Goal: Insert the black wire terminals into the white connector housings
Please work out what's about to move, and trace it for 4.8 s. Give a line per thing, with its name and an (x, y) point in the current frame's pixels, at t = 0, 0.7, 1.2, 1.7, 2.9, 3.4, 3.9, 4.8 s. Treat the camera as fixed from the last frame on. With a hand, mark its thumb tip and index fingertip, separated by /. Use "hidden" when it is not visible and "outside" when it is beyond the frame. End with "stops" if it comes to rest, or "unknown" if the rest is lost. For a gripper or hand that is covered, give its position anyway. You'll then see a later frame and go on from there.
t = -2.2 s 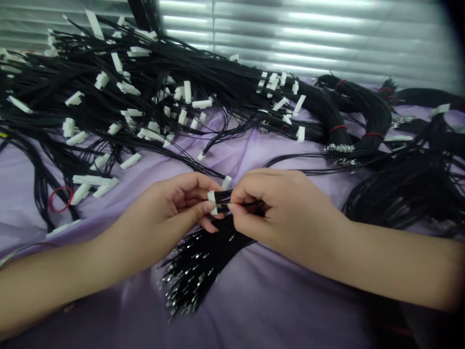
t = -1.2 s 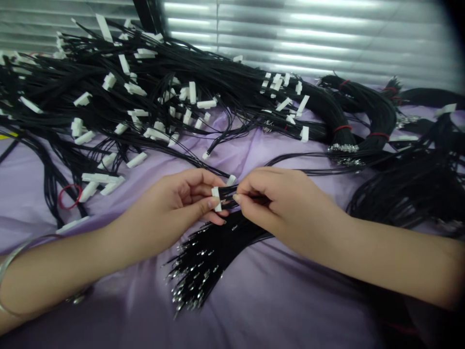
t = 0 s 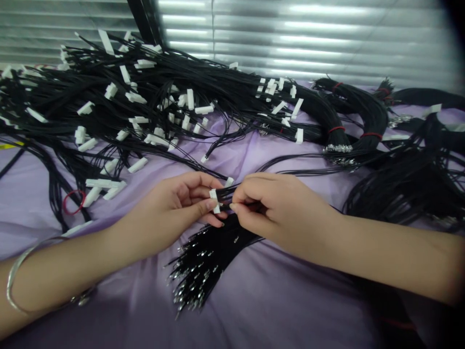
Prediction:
white connector housing with black wires: (214, 201) (215, 201) (214, 200) (215, 201) (216, 202) (216, 203) (214, 202) (206, 179)
left hand: (222, 199)/(225, 190) (222, 202)/(226, 193) (223, 201)/(226, 191) (224, 203)/(226, 192) (224, 205)/(224, 195) (226, 207)/(226, 197) (225, 207)/(225, 203) (214, 177)/(215, 174)
right hand: (239, 205)/(243, 216) (243, 203)/(246, 213) (241, 203)/(243, 213) (240, 203)/(245, 213) (243, 205)/(247, 215) (237, 205)/(243, 217) (235, 207)/(235, 213) (242, 202)/(241, 205)

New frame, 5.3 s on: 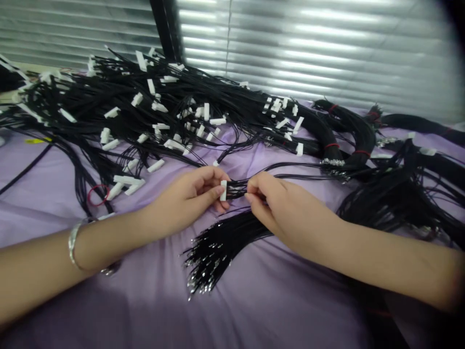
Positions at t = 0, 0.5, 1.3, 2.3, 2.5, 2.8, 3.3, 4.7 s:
white connector housing with black wires: (223, 190) (224, 202) (224, 201) (222, 196) (223, 196) (223, 197) (221, 196) (221, 186)
black wire with metal terminal: (241, 195) (237, 206) (238, 204) hidden hidden hidden hidden hidden
black wire with metal terminal: hidden hidden hidden hidden (234, 215) (236, 211) (237, 203) hidden
left hand: (230, 188)/(231, 190) (232, 202)/(235, 199) (229, 198)/(234, 193) (228, 195)/(234, 190) (226, 193)/(232, 189) (228, 193)/(232, 190) (227, 193)/(231, 191) (226, 187)/(232, 186)
right hand: (252, 197)/(252, 201) (245, 206)/(248, 209) (244, 204)/(248, 209) (244, 217)/(242, 220) (243, 219)/(242, 226) (246, 210)/(242, 212) (246, 204)/(250, 206) (247, 195)/(245, 166)

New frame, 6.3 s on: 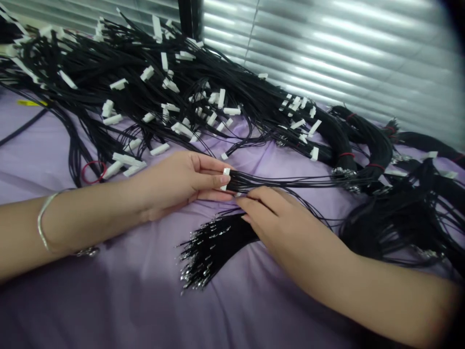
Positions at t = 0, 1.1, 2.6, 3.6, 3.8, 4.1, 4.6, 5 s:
white connector housing with black wires: (226, 178) (227, 188) (224, 181) (225, 179) (224, 178) (225, 178) (221, 193) (223, 195)
black wire with metal terminal: hidden hidden hidden (231, 217) (229, 213) (228, 204) (240, 191) (245, 193)
left hand: (234, 181)/(239, 178) (236, 191)/(237, 185) (236, 185)/(239, 179) (234, 181)/(237, 175) (234, 181)/(237, 175) (234, 181)/(236, 173) (232, 196)/(236, 190) (234, 197)/(237, 195)
right hand: (258, 220)/(241, 216) (295, 195)/(287, 172) (233, 234)/(217, 235) (237, 213)/(236, 221) (238, 209)/(237, 216) (240, 201)/(232, 207) (252, 195)/(257, 208) (257, 195)/(265, 213)

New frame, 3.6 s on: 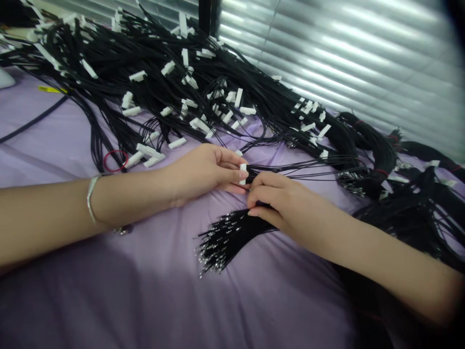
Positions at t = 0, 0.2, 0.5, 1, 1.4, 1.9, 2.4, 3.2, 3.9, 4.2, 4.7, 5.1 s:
white connector housing with black wires: (243, 174) (242, 172) (243, 173) (240, 186) (240, 189) stops
black wire with metal terminal: (246, 210) (245, 206) (247, 197) (257, 186) (261, 188) (261, 188) (262, 188) (253, 190) (249, 191) (247, 192) (243, 192) (243, 192)
left hand: (251, 176)/(255, 170) (252, 176)/(255, 170) (252, 176)/(254, 169) (250, 190)/(254, 185) (251, 191)/(253, 189) (252, 192)/(252, 189) (251, 192)/(252, 187) (248, 194)/(252, 192) (252, 193)/(252, 190) stops
right hand: (251, 206)/(249, 214) (254, 202)/(253, 209) (258, 194)/(250, 200) (269, 190)/(272, 202) (272, 190)/(280, 207) (273, 193)/(277, 204) (274, 192)/(276, 202) (262, 189)/(262, 200) (259, 191)/(258, 201) (253, 194)/(254, 199) (254, 196)/(251, 198) (251, 195)/(248, 198)

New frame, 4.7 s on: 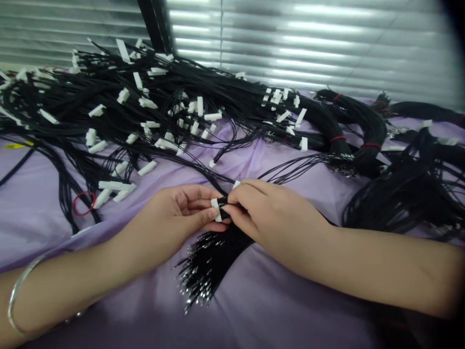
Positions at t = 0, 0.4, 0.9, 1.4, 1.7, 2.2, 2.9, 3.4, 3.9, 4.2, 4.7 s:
white connector housing with black wires: (216, 209) (217, 209) (216, 210) (215, 210) (215, 209) (216, 210) (210, 197) stops
black wire with metal terminal: (223, 206) (222, 206) (225, 205) (226, 207) (237, 194) (228, 203) hidden hidden hidden hidden hidden
black wire with metal terminal: hidden hidden hidden hidden hidden hidden hidden hidden (216, 220) (220, 211) (223, 210)
left hand: (229, 212)/(229, 204) (230, 210)/(228, 202) (229, 211)/(228, 205) (229, 210)/(228, 205) (227, 209)/(229, 204) (227, 212)/(229, 208) (218, 195)/(220, 191) (218, 193)/(218, 189) (219, 193)/(218, 187) (224, 203)/(222, 191) (222, 197)/(223, 190)
right hand: (236, 208)/(233, 210) (231, 208)/(230, 211) (232, 204)/(233, 213) (231, 208)/(232, 209) (242, 193)/(242, 200) (234, 202)/(242, 214) (234, 223)/(236, 230) (238, 225)/(230, 233) (232, 214)/(228, 224) (235, 211)/(232, 219) (234, 209)/(230, 219)

